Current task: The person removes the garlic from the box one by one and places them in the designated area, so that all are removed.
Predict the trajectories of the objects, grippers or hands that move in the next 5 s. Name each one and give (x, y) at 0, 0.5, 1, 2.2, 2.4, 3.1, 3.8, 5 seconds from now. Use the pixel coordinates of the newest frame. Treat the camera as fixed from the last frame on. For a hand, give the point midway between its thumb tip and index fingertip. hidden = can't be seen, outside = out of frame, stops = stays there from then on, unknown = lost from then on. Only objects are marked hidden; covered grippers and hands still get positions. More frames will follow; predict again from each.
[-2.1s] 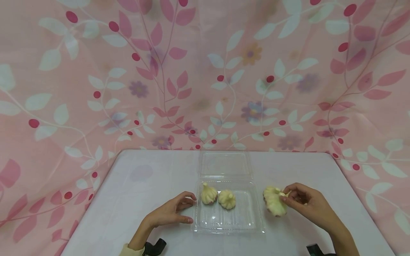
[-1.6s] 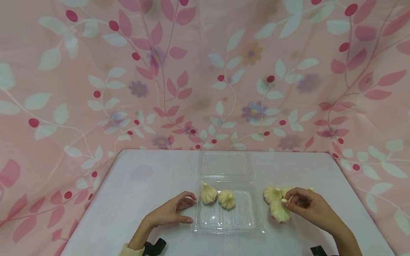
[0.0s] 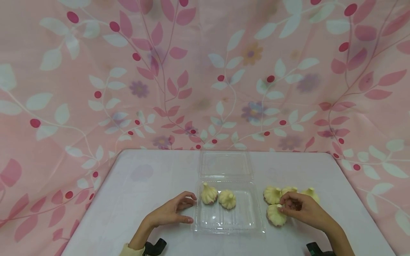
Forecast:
right hand: (280, 209) (280, 212) (277, 214) (280, 215) (280, 213) (274, 203) (256, 198) (236, 196)

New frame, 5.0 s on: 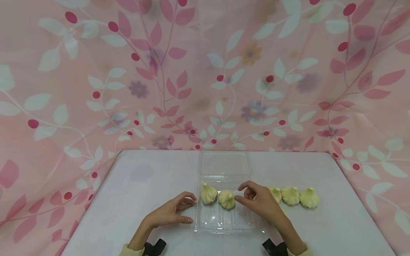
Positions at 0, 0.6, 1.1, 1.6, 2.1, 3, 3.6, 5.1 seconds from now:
garlic bulb: (227, 199) (227, 199) (227, 199) (226, 199) (227, 200) (232, 197) (242, 192) (272, 194)
right hand: (236, 196) (232, 199) (230, 200) (229, 200) (229, 199) (236, 195) (247, 189) (279, 189)

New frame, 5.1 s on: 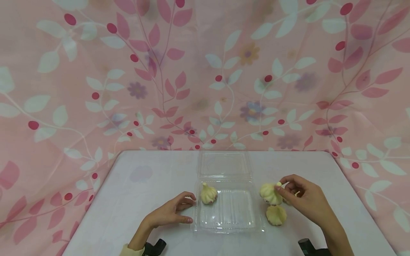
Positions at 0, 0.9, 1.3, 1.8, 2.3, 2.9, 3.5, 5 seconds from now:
garlic bulb: (271, 193) (285, 197) (288, 198) (294, 200) (295, 205) (297, 209) (298, 213) (297, 213)
right hand: (278, 188) (292, 190) (296, 191) (300, 193) (299, 197) (300, 202) (299, 205) (299, 208)

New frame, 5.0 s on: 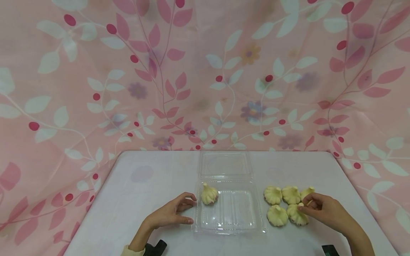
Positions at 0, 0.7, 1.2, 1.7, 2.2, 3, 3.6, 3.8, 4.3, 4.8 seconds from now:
right hand: (300, 209) (301, 205) (293, 200) (281, 194) (270, 191) (254, 189) (246, 188) (241, 188) (234, 186) (225, 185)

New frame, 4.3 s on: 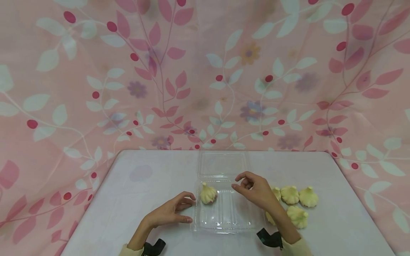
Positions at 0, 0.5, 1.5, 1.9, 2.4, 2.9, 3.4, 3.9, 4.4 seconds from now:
right hand: (233, 185) (224, 185) (214, 185) (211, 185) (210, 184) (207, 184) (205, 184) (204, 186) (203, 187)

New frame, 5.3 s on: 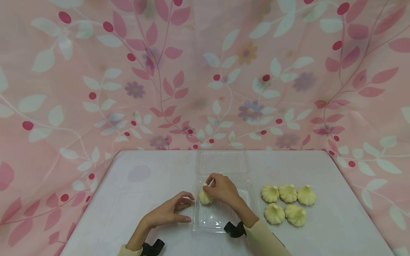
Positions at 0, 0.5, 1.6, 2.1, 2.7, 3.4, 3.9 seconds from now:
garlic bulb: (206, 196) (209, 194) (226, 184) (235, 183) (246, 183) (257, 182) (266, 182)
right hand: (204, 188) (208, 187) (226, 179) (236, 177) (248, 176) (260, 176) (270, 175)

